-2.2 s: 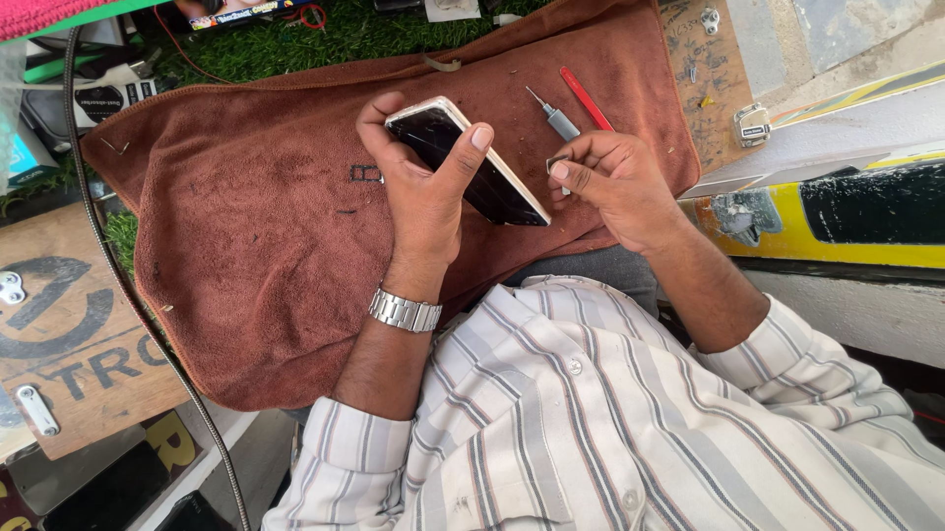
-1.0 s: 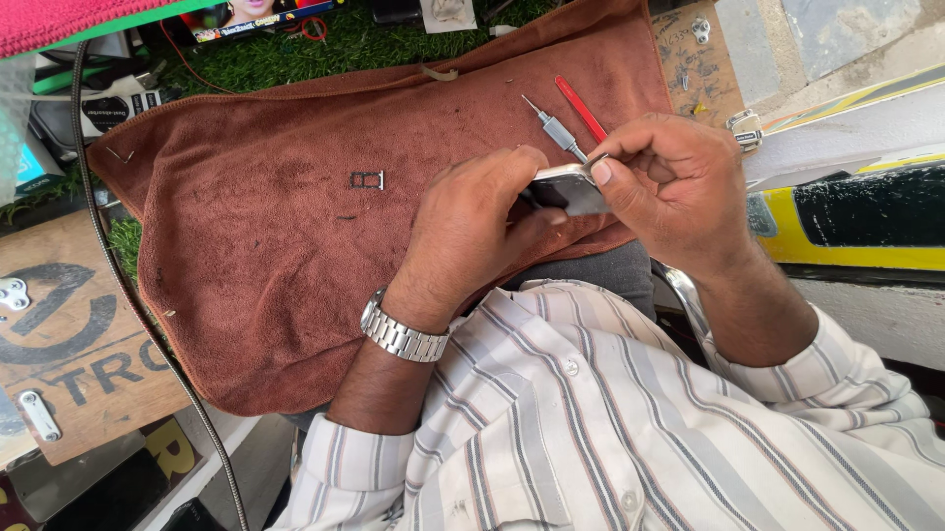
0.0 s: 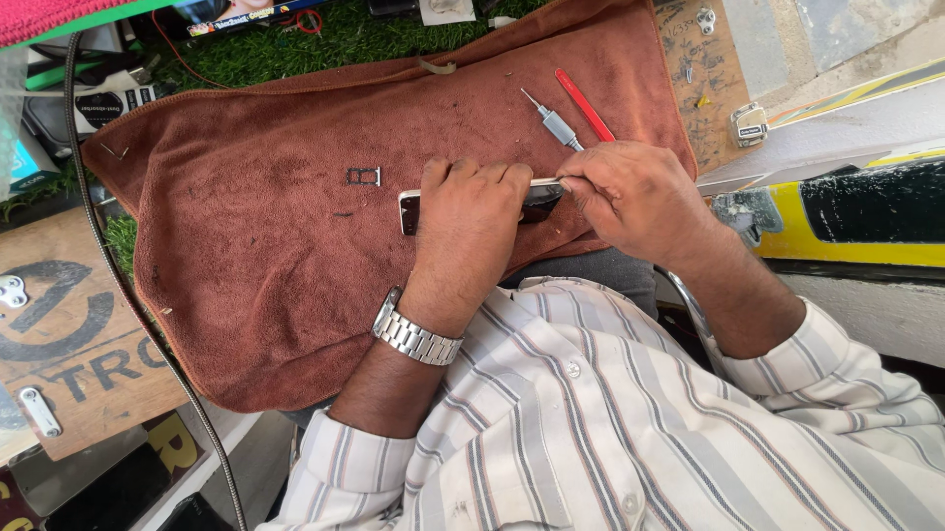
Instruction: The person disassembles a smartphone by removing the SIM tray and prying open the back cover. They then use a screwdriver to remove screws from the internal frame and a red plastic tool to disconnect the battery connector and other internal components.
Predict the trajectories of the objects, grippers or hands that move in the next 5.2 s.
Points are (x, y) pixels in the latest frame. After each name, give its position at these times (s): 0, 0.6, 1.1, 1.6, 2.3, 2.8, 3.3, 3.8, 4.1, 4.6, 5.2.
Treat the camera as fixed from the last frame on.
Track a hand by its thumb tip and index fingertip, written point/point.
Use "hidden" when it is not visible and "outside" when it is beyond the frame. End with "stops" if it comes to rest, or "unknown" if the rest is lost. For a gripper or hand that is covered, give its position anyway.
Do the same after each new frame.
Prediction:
smartphone body: (484, 204) (481, 209) (493, 209) (512, 180) (518, 183) (513, 186) (515, 190) (509, 193) (520, 211) (497, 235) (468, 236)
silver phone back cover: (484, 189) (481, 192) (500, 201) (515, 162) (520, 162) (516, 156) (518, 166) (513, 163) (519, 168) (511, 173) (512, 175)
flat metal pry tool: (561, 180) hidden hidden hidden (581, 193) hidden hidden hidden hidden hidden hidden
left hand: (515, 198)/(516, 192) (511, 196)/(512, 193) (479, 201)/(492, 199) (463, 178)/(458, 127) (485, 181)/(471, 147) (492, 184)/(471, 135) (507, 173)/(476, 155) (513, 170)/(475, 139) (506, 182)/(467, 100) (473, 186)/(440, 103) (459, 242)/(373, 178)
right hand: (569, 184)/(564, 178) (570, 194)/(553, 181) (569, 203)/(568, 200) (584, 196)/(586, 194) (549, 178)/(553, 169) (533, 172)/(537, 161) (544, 179)/(544, 169) (543, 169)/(538, 168) (556, 146)/(549, 153) (552, 165)/(546, 163) (555, 179)/(575, 156)

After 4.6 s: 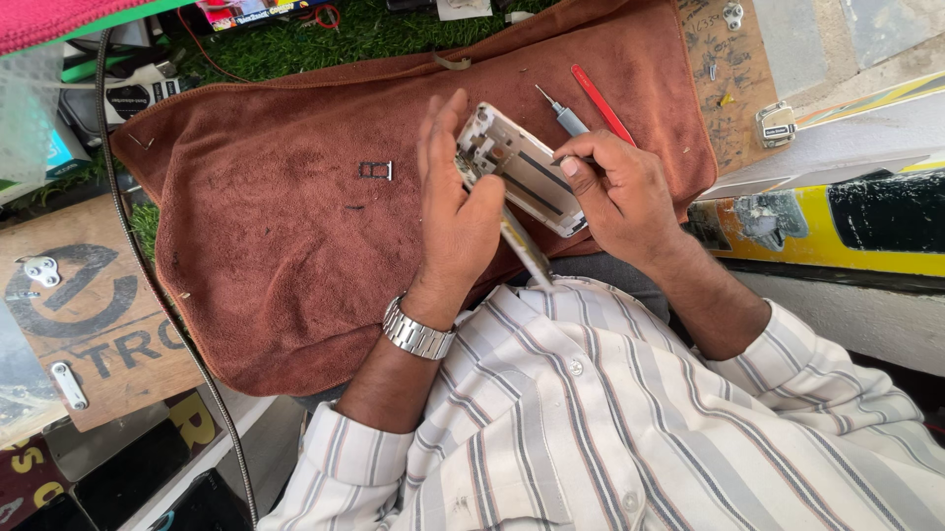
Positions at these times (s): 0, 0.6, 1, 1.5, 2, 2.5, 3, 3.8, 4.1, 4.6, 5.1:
smartphone body: (508, 230) (479, 228) (353, 185) (252, 209) (263, 205) (256, 205) (236, 205) (317, 240) (433, 217) (491, 212) (496, 209)
silver phone back cover: (524, 168) (527, 171) (514, 158) (375, 229) (363, 245) (363, 245) (358, 240) (309, 182) stops
gray precision screwdriver: (570, 121) (570, 121) (570, 121) (570, 121) (570, 121) (570, 121) (570, 121) (570, 121) (570, 121) (570, 121) (643, 150)
black SIM tray: (375, 170) (375, 170) hidden hidden hidden hidden (349, 230) (333, 180) (327, 162) stops
left hand: (486, 181)/(456, 97) (471, 236)/(389, 169) (294, 211)/(284, 167) (107, 275)/(199, 177) (104, 270)/(203, 185) (102, 268)/(180, 184) (90, 272)/(155, 189) (308, 259)/(299, 197) (428, 211)/(447, 193) (518, 181)/(518, 175) (503, 222)/(490, 168)
right hand: (566, 162)/(560, 159) (570, 177)/(590, 154) (569, 166)/(584, 144) (386, 197)/(388, 183) (369, 189)/(370, 166) (369, 194)/(370, 165) (380, 294)/(364, 207) (492, 190)/(513, 130) (560, 180)/(584, 149) (618, 169)/(640, 154) (719, 120)/(702, 119)

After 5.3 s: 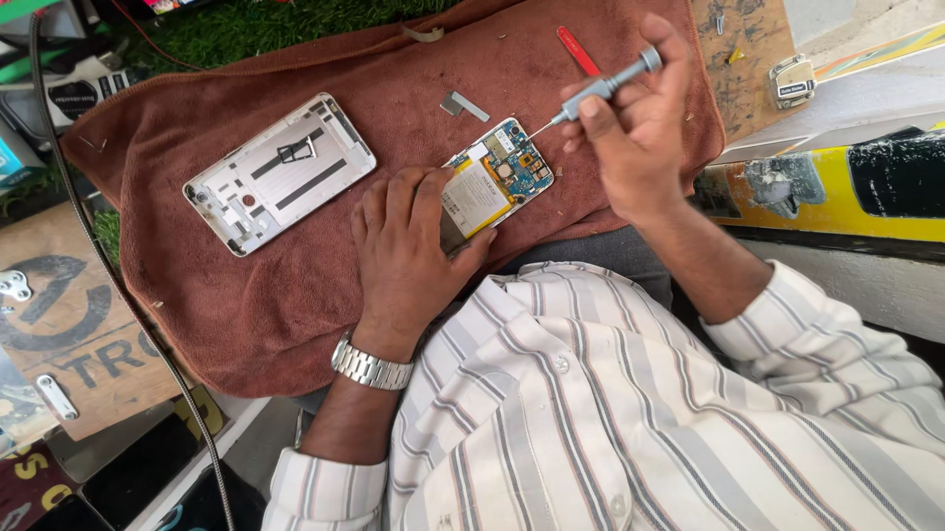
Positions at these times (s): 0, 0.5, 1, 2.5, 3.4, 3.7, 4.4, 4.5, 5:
gray precision screwdriver: (591, 97) (549, 79) (540, 115) (545, 106) (544, 107) (545, 107) (550, 104) (557, 97) (571, 87)
left hand: (489, 234)/(445, 169) (462, 187)/(454, 158) (471, 179)/(462, 153) (461, 138)/(459, 138) (462, 136)/(458, 141) (476, 147)/(464, 146) (490, 189)/(472, 144) (489, 198)/(470, 149) (478, 161)/(468, 134)
right hand: (588, 96)/(646, 30) (539, 89)/(599, 25) (526, 123)/(575, 72) (538, 109)/(584, 69) (538, 109)/(583, 67) (540, 110)/(582, 60) (552, 99)/(597, 60) (559, 91)/(609, 49) (571, 78)/(622, 34)

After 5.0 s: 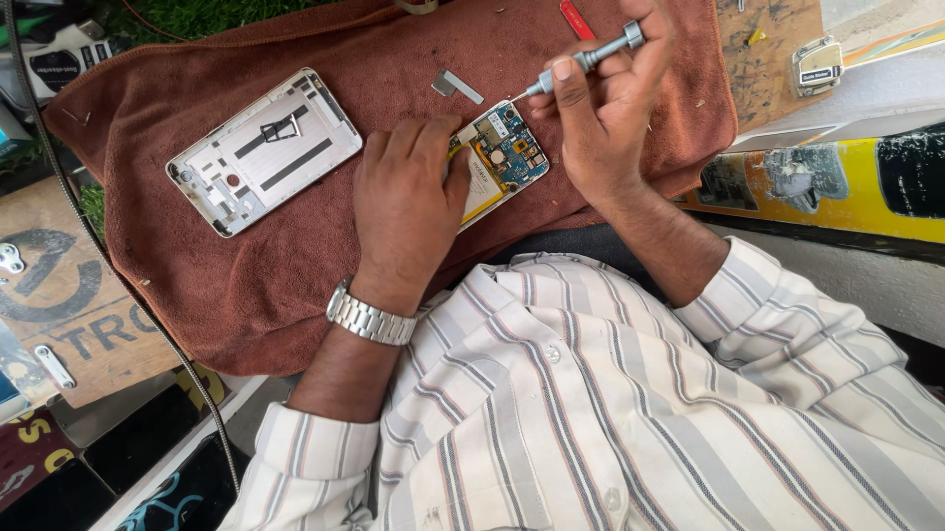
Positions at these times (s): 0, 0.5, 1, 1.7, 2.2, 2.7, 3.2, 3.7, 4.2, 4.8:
gray precision screwdriver: (565, 72) (551, 81) (501, 91) (488, 96) (501, 97) (538, 91) (564, 68) (545, 102) stops
red tweezers: (582, 28) (582, 28) (582, 28) (582, 28) (582, 28) (582, 28) (582, 28) (582, 28) (663, 55) (678, 121)
left hand: (463, 152)/(453, 123) (445, 132)/(441, 124) (439, 135)/(430, 125) (427, 145)/(423, 120) (433, 145)/(423, 124) (458, 156)/(447, 132) (365, 159)/(345, 159) (337, 150)/(318, 135) (477, 147)/(469, 139) (475, 148)/(468, 136)
right hand: (563, 63)/(620, 15) (544, 90)/(613, 6) (500, 107)/(508, 44) (516, 108)/(476, 64) (545, 103)/(505, 76) (591, 105)/(589, 58) (580, 78)/(610, 69) (621, 61)/(621, 53) (657, 62)/(667, 26) (683, 103)/(642, 89)

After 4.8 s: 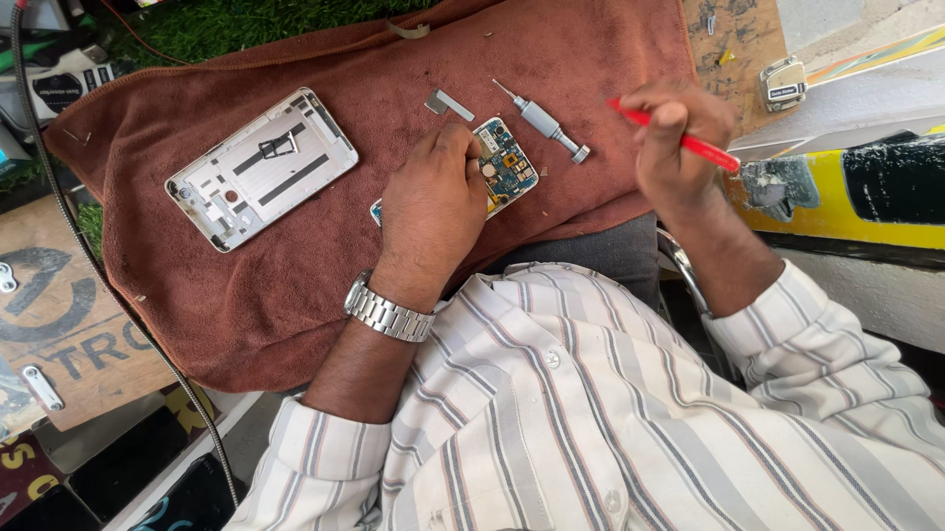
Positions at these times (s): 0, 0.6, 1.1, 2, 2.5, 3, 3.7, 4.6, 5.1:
gray precision screwdriver: (540, 119) (540, 119) (528, 95) (544, 128) (524, 147) (512, 148) (500, 151) (515, 133) (512, 157)
red tweezers: (675, 136) (555, 70) stops
left hand: (477, 164)/(471, 153) (472, 170)/(468, 159) (475, 177)/(479, 142) (455, 173)/(474, 147) (465, 174)/(475, 142) (457, 170)/(473, 139) (462, 174)/(468, 154) (471, 195)/(463, 168) (477, 189)/(468, 173)
right hand: (672, 122)/(633, 111) (551, 171)/(587, 145) (527, 94)/(537, 78) (534, 147)/(597, 77) (516, 164)/(548, 111) (507, 165)/(507, 134) (489, 161)/(503, 144) (507, 151)/(514, 121) (544, 169)/(547, 133)

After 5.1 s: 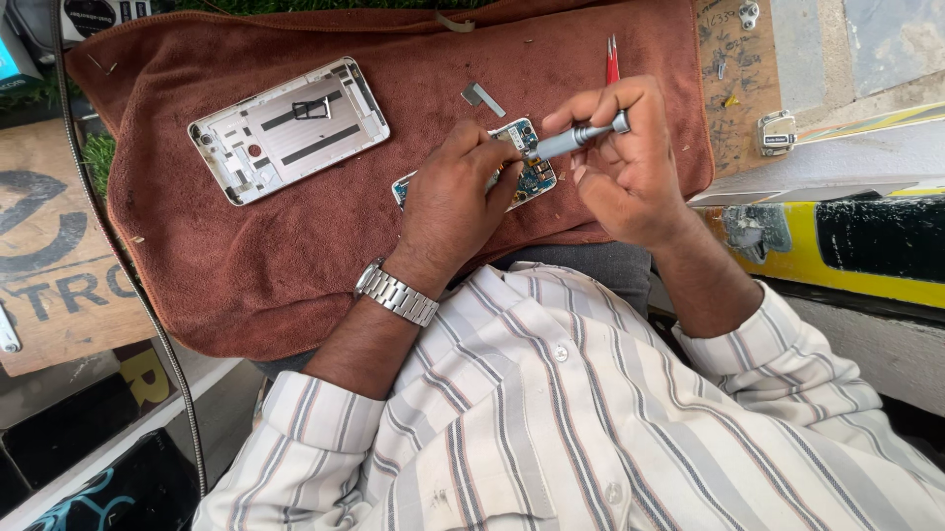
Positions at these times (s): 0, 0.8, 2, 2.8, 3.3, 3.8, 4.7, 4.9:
gray precision screwdriver: (561, 143) (559, 135) (555, 112) stops
red tweezers: (613, 63) (613, 63) (634, 82) (628, 83) (608, 123) (607, 181) (571, 165) (569, 162)
left hand: (517, 171)/(511, 155) (455, 159)/(448, 152) (524, 154)/(521, 147) (524, 159)/(520, 140) (525, 158)/(534, 150) (532, 176)/(511, 119) (522, 180)/(488, 117) (522, 182)/(489, 117)
right hand: (589, 160)/(603, 123) (581, 134)/(600, 129) (621, 91)/(629, 79) (615, 93)/(622, 81) (610, 135)/(610, 120) (591, 192)/(595, 175) (572, 189)/(575, 174) (571, 188)/(573, 176)

